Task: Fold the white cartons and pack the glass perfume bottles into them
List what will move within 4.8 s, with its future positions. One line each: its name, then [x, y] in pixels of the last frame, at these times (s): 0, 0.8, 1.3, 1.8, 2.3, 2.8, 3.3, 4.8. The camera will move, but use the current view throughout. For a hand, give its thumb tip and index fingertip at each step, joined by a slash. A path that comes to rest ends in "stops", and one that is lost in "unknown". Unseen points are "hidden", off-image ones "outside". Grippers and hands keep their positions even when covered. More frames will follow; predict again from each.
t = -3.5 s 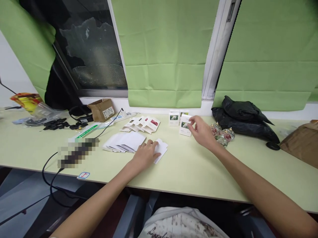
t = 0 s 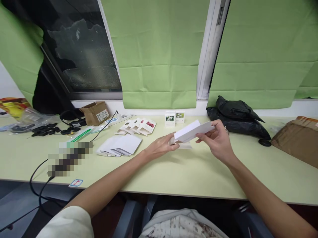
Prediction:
white carton with green flower picture: [184, 143] [184, 150] [184, 149] [184, 149] [175, 137] stops
white folded cardboard insert: [193, 132] [184, 145] [183, 145] [184, 146] hidden hidden hidden hidden
left hand: [176, 147]/[177, 138] [169, 151]/[175, 151] [175, 152]/[177, 148] [175, 152]/[177, 149] [173, 139]/[169, 131] [172, 138]/[167, 128] stops
right hand: [198, 135]/[208, 129] [192, 146]/[189, 147] [185, 152]/[185, 150] [216, 134]/[217, 130] [216, 142]/[216, 142] [211, 150]/[211, 152] [219, 133]/[216, 133] [217, 136]/[217, 136]

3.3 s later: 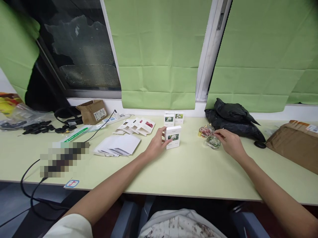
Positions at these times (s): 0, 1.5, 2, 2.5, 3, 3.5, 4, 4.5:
greenish glass perfume bottle: [213, 142] [212, 143] [213, 142] [211, 144] [212, 146] [196, 158] [192, 158] [191, 158]
left hand: [171, 140]/[167, 128] [171, 140]/[166, 126] [171, 140]/[166, 126] [171, 141]/[167, 127] [171, 143]/[161, 126] [199, 163]/[195, 152] [197, 161]/[192, 155] [197, 161]/[191, 155]
right hand: [217, 134]/[214, 135] [215, 138]/[215, 138] [213, 138]/[215, 138] [214, 138]/[215, 139] [217, 140]/[219, 142] [201, 155]/[198, 155] [198, 151]/[198, 154] [196, 151]/[198, 155]

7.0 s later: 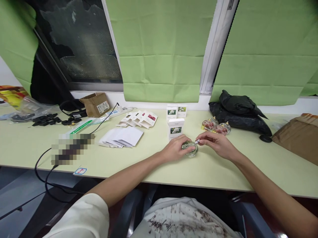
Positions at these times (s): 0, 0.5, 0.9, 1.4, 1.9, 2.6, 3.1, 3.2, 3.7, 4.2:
right hand: [201, 141]/[197, 141] [204, 135]/[197, 134] [203, 138]/[196, 136] [197, 140]/[195, 141] [196, 141]/[194, 139] [196, 146]/[196, 141] stops

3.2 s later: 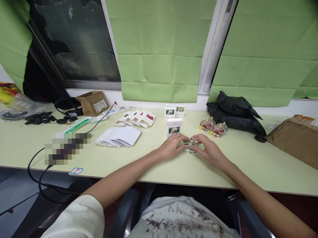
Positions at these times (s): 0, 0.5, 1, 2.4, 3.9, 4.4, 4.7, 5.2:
left hand: [189, 147]/[190, 141] [191, 148]/[189, 143] [192, 150]/[188, 143] [196, 148]/[193, 144] [180, 141]/[179, 134] [169, 135]/[169, 132] [167, 132]/[166, 129] [172, 135]/[172, 128]
right hand: [193, 146]/[191, 142] [194, 145]/[194, 141] [195, 146]/[193, 141] [196, 140]/[196, 143] [200, 142]/[198, 138] [196, 140]/[194, 139] [195, 143]/[193, 141] [195, 145]/[195, 138]

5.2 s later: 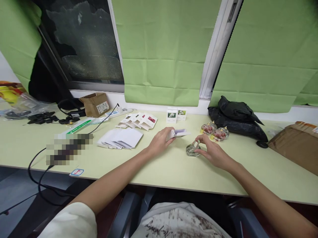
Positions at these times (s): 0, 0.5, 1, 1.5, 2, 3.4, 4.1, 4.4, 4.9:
white carton with green flower picture: [179, 134] [182, 139] [180, 139] [179, 138] [178, 139] [182, 142] stops
greenish glass perfume bottle: [193, 149] [185, 133] [181, 136] [178, 134] hidden [182, 142] [180, 137] [181, 136] hidden
left hand: [174, 139]/[174, 131] [173, 140]/[177, 133] [173, 141]/[175, 134] [175, 141]/[175, 133] [177, 142]/[176, 133] [187, 154]/[177, 137] [177, 144]/[172, 131] [176, 145]/[174, 132] [174, 138]/[174, 134]
right hand: [197, 149]/[197, 142] [193, 132]/[194, 118] [188, 139]/[184, 133] [187, 135]/[177, 130] [187, 136]/[183, 130] [182, 156]/[178, 137] [188, 140]/[183, 129] [189, 138]/[185, 134] [188, 140]/[183, 139]

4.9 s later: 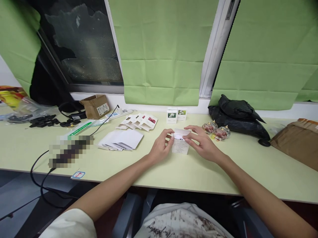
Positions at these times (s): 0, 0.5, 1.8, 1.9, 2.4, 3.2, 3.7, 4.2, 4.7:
white carton with green flower picture: [180, 143] [182, 143] [183, 145] [182, 145] [182, 144] [185, 146] [188, 133] [182, 116] [182, 117]
left hand: [174, 138]/[174, 134] [175, 141]/[179, 138] [177, 141]/[180, 137] [177, 140]/[180, 137] [182, 145]/[176, 137] [178, 145]/[177, 138] [167, 136]/[167, 131] [167, 136]/[167, 132] [169, 139]/[171, 137]
right hand: [188, 140]/[184, 139] [191, 140]/[189, 136] [191, 140]/[186, 137] [191, 139]/[186, 137] [190, 138]/[186, 138] [188, 147]/[184, 134] [192, 130]/[187, 128] [184, 115]/[181, 112] [211, 121]/[209, 122]

